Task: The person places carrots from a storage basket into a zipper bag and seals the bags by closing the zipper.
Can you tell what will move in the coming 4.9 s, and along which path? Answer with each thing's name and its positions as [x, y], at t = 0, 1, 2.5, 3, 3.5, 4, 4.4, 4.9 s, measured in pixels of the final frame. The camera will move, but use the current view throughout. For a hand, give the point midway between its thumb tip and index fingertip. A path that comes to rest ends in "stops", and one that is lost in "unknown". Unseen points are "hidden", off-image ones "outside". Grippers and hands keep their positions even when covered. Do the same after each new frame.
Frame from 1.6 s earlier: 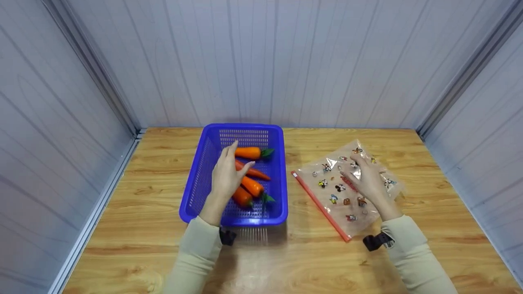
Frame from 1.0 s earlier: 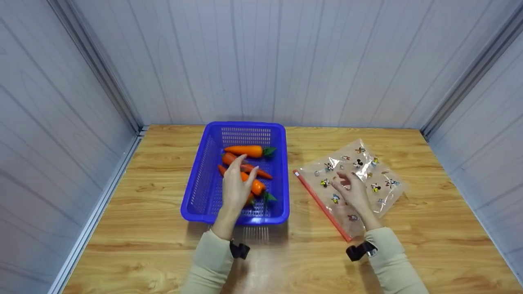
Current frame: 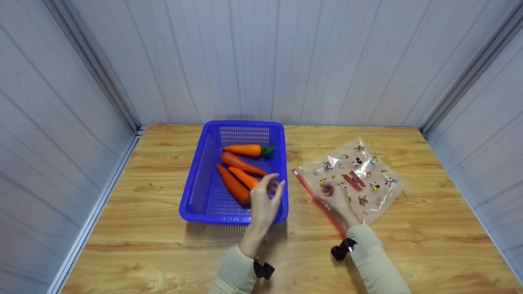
clear cartoon-printed bag with red zipper: [347, 185] [351, 187] [341, 192] [337, 197] [337, 193] [334, 196] stops
left hand: [279, 178] [302, 186] [309, 187] [300, 187] [296, 186] [298, 179] [281, 169] [265, 155]
right hand: [315, 189] [318, 193] [318, 187] [339, 180] [348, 176] [339, 178] stops

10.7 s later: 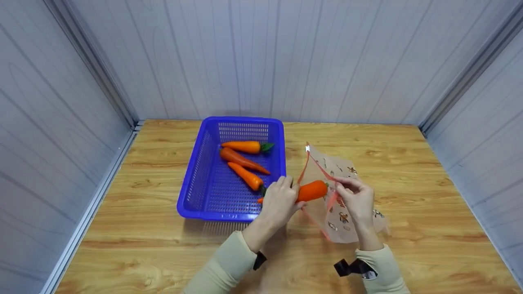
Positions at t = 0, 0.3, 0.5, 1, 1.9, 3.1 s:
clear cartoon-printed bag with red zipper: [337, 198] [338, 196] [338, 193] [335, 189] [330, 184] [329, 185]
dark orange carrot with short stem: [300, 194] [305, 190] [309, 188] [317, 185] [325, 193] [323, 194]
left hand: [300, 194] [304, 190] [308, 189] [312, 180] [297, 160] [229, 144]
right hand: [333, 179] [332, 175] [332, 172] [336, 165] [344, 161] [340, 163]

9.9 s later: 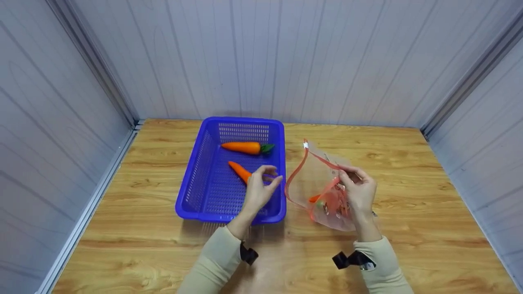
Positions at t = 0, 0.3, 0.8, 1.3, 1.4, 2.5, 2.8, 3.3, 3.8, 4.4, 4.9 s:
orange carrot with green leaves: [243, 173] [243, 173] [243, 173] [243, 173] [243, 173] [246, 176] [246, 170] [247, 164] [241, 167] [258, 184] [274, 208]
left hand: [277, 172] [261, 167] [248, 166] [246, 171] [248, 171] [245, 173] [247, 172] [248, 164] [247, 161] [262, 169] [276, 188]

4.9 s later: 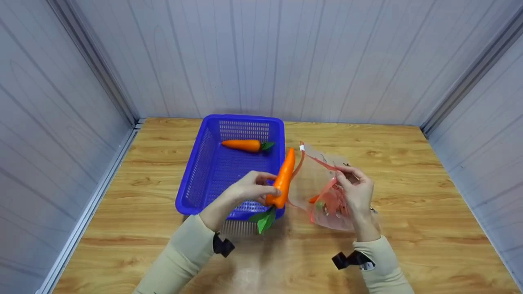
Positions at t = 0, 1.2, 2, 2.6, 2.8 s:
orange carrot with green leaves: [283, 180] [311, 179] [325, 188] stops
left hand: [277, 185] [307, 185] [310, 180] [289, 156] [281, 148]

